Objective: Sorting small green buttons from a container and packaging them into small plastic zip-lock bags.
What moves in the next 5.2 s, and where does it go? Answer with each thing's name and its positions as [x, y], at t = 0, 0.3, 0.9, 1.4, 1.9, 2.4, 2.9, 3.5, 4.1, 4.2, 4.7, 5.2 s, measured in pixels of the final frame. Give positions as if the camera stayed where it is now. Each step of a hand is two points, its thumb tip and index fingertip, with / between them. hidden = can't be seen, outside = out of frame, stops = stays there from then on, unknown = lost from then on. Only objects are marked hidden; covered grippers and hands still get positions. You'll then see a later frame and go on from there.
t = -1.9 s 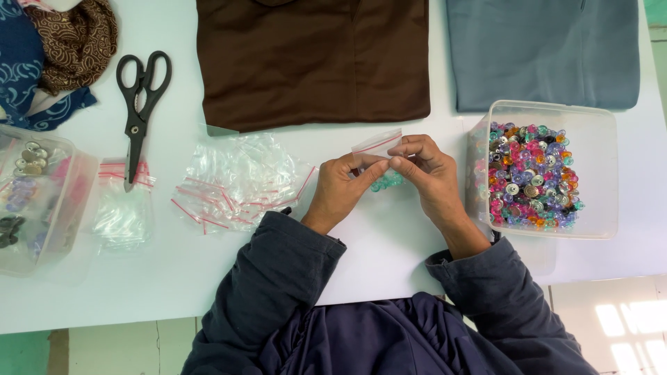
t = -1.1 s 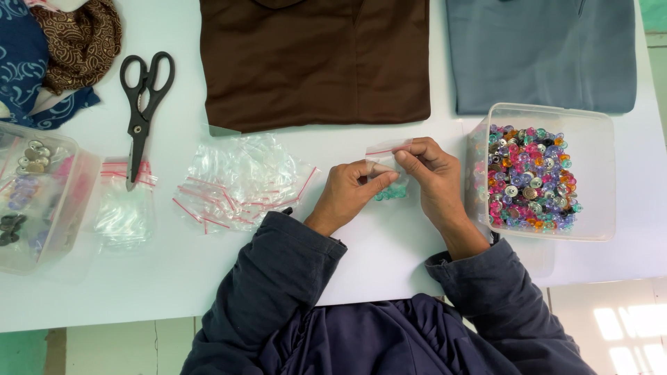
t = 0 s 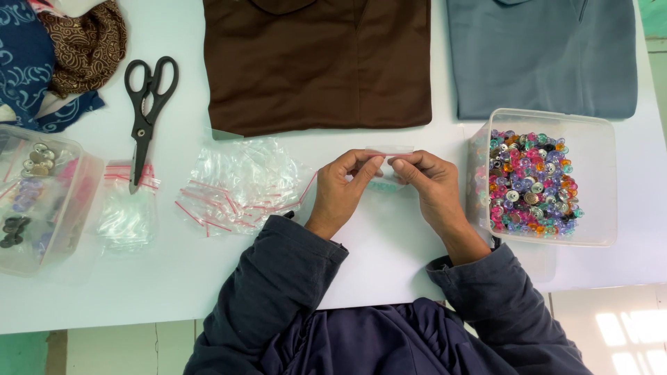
small zip-lock bag of green buttons: [388, 169] [389, 168] [402, 173] [393, 170] [388, 173] [389, 172] [387, 169] [387, 166] [396, 169] [396, 169] [389, 162] [386, 159]
left hand: [382, 158]/[384, 159] [370, 151]/[381, 155] [400, 178]/[398, 177] [391, 165]/[393, 168] [384, 160]/[386, 156] [383, 160]/[384, 156] [376, 154]/[377, 152] [370, 152]/[372, 149] [388, 165]/[386, 163] [389, 166]/[388, 166] [384, 161]/[383, 160] [379, 159]/[378, 156]
right hand: [392, 161]/[390, 165] [393, 160]/[394, 161] [413, 151]/[409, 153] [398, 159]/[396, 158] [394, 161]/[394, 155] [402, 156]/[401, 152] [406, 155]/[404, 150] [380, 177]/[382, 171] [392, 159]/[392, 154] [403, 154]/[403, 151] [391, 164]/[393, 155] [384, 172]/[384, 166]

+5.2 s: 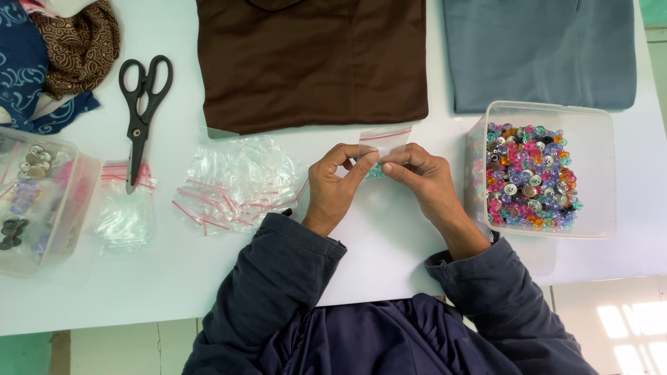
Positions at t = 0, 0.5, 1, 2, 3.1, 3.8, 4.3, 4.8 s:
small zip-lock bag of green buttons: [382, 154] [388, 156] [387, 163] [392, 168] [383, 145] [385, 153] [385, 154] [394, 155]
left hand: [375, 154]/[374, 152] [380, 158]/[379, 157] [390, 169]/[387, 163] [393, 178]/[391, 177] [386, 163]/[385, 163] [376, 154]/[378, 156] [379, 155]/[379, 159] [387, 165]/[387, 165]
right hand: [381, 168]/[381, 162] [398, 152]/[397, 149] [397, 152]/[397, 147] [390, 156]/[388, 156] [390, 156]/[389, 155] [400, 151]/[395, 149] [385, 157]/[385, 153] [391, 157]/[390, 154]

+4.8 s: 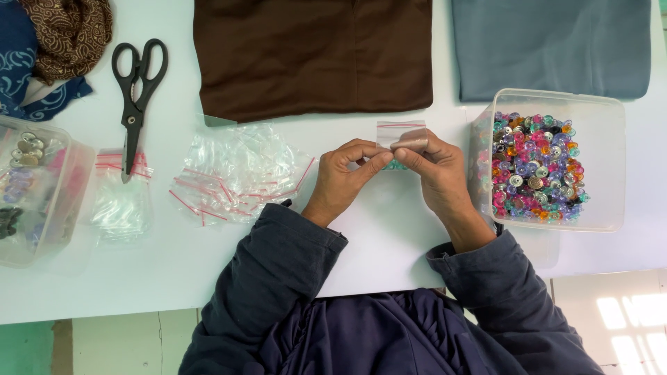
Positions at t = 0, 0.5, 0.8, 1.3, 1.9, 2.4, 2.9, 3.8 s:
small zip-lock bag of green buttons: [397, 146] [393, 146] [397, 148] [396, 156] [381, 138] [391, 157] [391, 161] [393, 151]
right hand: [394, 149]/[393, 145] [398, 150]/[396, 150] [392, 157]/[393, 154] [393, 150]/[394, 146] [397, 146]/[399, 138] [401, 145]/[402, 138] [391, 145]/[392, 146] [407, 138]/[402, 142]

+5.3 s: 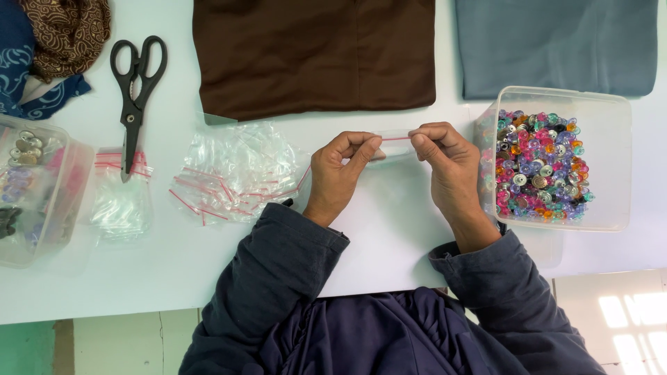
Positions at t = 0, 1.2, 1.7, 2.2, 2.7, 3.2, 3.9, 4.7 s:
small zip-lock bag of green buttons: [396, 147] [403, 155] [403, 159] [399, 163] [399, 163] [398, 162] [398, 156] [392, 152]
left hand: [378, 139]/[380, 140] [388, 149]/[389, 151] [399, 158]/[395, 149] [386, 150]/[392, 157] [389, 150]/[391, 160] [389, 148]/[395, 156] [387, 145]/[389, 149] [389, 145]/[385, 153]
right hand: [416, 135]/[413, 134] [419, 137]/[413, 140] [407, 143]/[404, 148] [409, 141]/[404, 155] [410, 142]/[406, 160] [409, 141]/[406, 161] [402, 145]/[401, 145] [404, 141]/[400, 155]

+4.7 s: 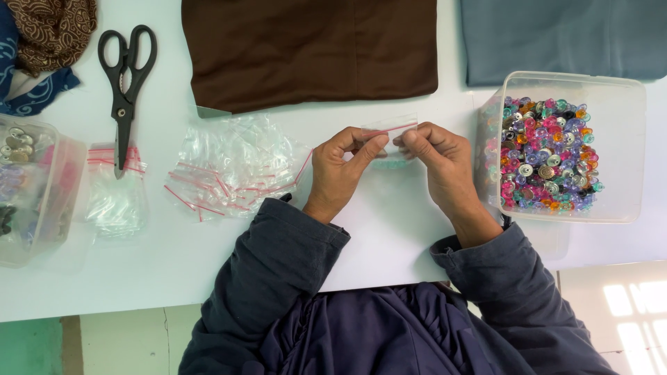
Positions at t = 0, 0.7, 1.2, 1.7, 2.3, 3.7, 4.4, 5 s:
small zip-lock bag of green buttons: [392, 144] [386, 155] [390, 133] [385, 155] [267, 173] outside outside [18, 163]
left hand: [388, 137]/[385, 145] [381, 137]/[380, 135] [379, 137]/[379, 135] [375, 153]/[374, 150] [285, 162]/[288, 160] [25, 225]/[31, 212] [29, 172]/outside [82, 159]/[58, 149]
right hand: [405, 132]/[401, 147] [371, 175]/[377, 171] [398, 137]/[398, 143] [402, 131]/[399, 136] [287, 138]/[291, 139] outside/[4, 160] outside [46, 127]/[10, 118]

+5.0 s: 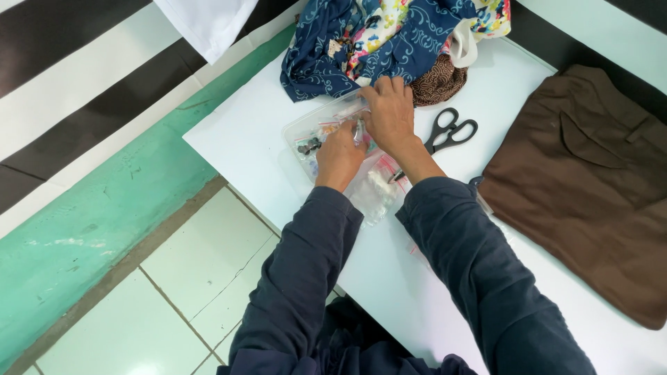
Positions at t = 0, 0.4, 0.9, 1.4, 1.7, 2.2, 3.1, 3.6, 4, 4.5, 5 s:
small zip-lock bag of green buttons: [361, 125] [368, 123] [397, 185] hidden hidden hidden hidden hidden hidden hidden hidden
left hand: [365, 143]/[355, 126] [373, 129]/[369, 112] [553, 292]/[569, 268] outside/[640, 374] outside/[649, 363] outside outside outside outside outside outside
right hand: [366, 112]/[362, 96] [411, 110]/[414, 89] [649, 293]/[658, 262] outside outside outside outside outside outside outside outside

